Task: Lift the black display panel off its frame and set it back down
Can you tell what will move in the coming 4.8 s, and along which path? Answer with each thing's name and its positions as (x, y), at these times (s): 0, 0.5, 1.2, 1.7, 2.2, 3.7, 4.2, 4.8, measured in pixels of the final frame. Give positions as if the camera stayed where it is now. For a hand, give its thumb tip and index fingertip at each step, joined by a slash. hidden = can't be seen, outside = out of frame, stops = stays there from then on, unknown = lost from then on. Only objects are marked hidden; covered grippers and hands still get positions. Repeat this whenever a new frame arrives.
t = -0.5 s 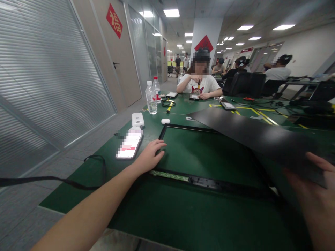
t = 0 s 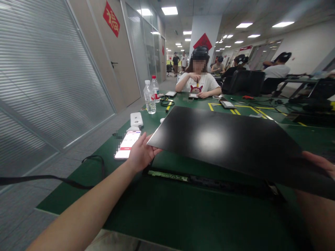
black display panel: (228, 141) (207, 143) (195, 142) (196, 141) (201, 146) (202, 149) stops
left hand: (149, 132)/(161, 134) (143, 135)/(151, 127) (142, 136)/(149, 125) (145, 138)/(152, 127) (155, 145)/(158, 133) (160, 144)/(160, 138) stops
right hand: (298, 158)/(305, 156) (264, 158)/(259, 150) (259, 155)/(253, 147) (259, 155)/(256, 148) (260, 155)/(259, 151) (255, 157)/(254, 156) (256, 157)/(254, 158) (256, 157)/(255, 159)

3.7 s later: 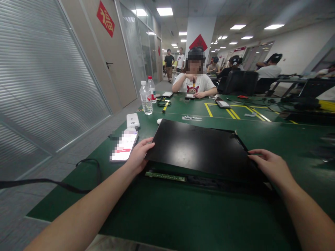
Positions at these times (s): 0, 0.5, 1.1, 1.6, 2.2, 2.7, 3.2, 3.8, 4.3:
left hand: (156, 144)/(156, 138) (157, 146)/(157, 139) (156, 146)/(157, 139) (156, 145)/(156, 138) (157, 146)/(158, 137) (157, 144)/(159, 135) (159, 149)/(159, 144) stops

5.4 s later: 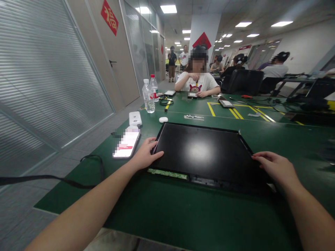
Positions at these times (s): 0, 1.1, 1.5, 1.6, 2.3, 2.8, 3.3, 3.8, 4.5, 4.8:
left hand: (163, 153)/(162, 144) (162, 152)/(160, 144) (162, 152)/(160, 145) (162, 152)/(161, 145) (163, 153)/(161, 144) (158, 168)/(166, 154) (158, 167)/(166, 155) (157, 167)/(164, 157) (159, 160)/(163, 146) (157, 147)/(159, 141)
right hand: (256, 157)/(254, 158) (256, 156)/(253, 157) (255, 157)/(253, 158) (255, 156)/(253, 158) (256, 157)/(254, 158) (256, 157)/(253, 157) (257, 165)/(247, 158) (258, 164)/(247, 159) (260, 164)/(249, 158) (258, 160)/(249, 157)

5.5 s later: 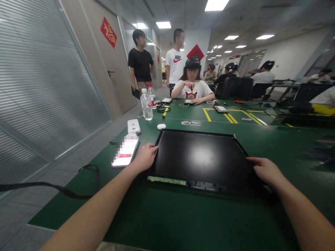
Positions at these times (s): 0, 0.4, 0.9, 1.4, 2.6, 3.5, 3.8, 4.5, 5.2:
black display panel: (199, 158) (199, 158) (199, 158) (198, 158) (200, 155) (201, 151) (204, 147) (229, 146) (282, 144)
left hand: (154, 153)/(160, 149) (154, 153)/(162, 150) (153, 152)/(159, 146) (153, 151)/(158, 150) (157, 151)/(158, 145) (159, 149)/(160, 139) (158, 147)/(159, 137) (161, 150)/(163, 144) (164, 162)/(167, 154)
right hand: (255, 169)/(244, 161) (255, 169)/(245, 160) (254, 167)/(245, 160) (252, 165)/(243, 161) (252, 164)/(245, 160) (248, 159)/(247, 157) (252, 156)/(253, 153) (281, 162)/(283, 155) (296, 163)/(306, 158)

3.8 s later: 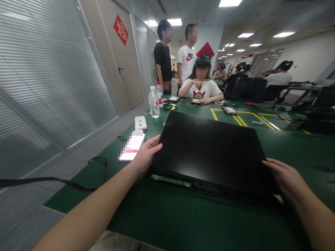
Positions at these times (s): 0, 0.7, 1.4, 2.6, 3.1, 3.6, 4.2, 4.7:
black display panel: (211, 149) (238, 149) (299, 152) (296, 153) (271, 140) (222, 151) (199, 149) (199, 149)
left hand: (165, 145)/(165, 135) (167, 148)/(169, 142) (169, 161)/(172, 153) (167, 160)/(172, 154) (165, 147)/(167, 141) (157, 142)/(164, 136) (147, 138)/(154, 130) (152, 142)/(157, 131)
right hand: (263, 162)/(264, 159) (297, 171)/(299, 164) (314, 174)/(327, 170) (307, 174)/(323, 171) (305, 166)/(316, 165) (283, 164)/(286, 163) (254, 166)/(247, 156) (258, 161)/(262, 152)

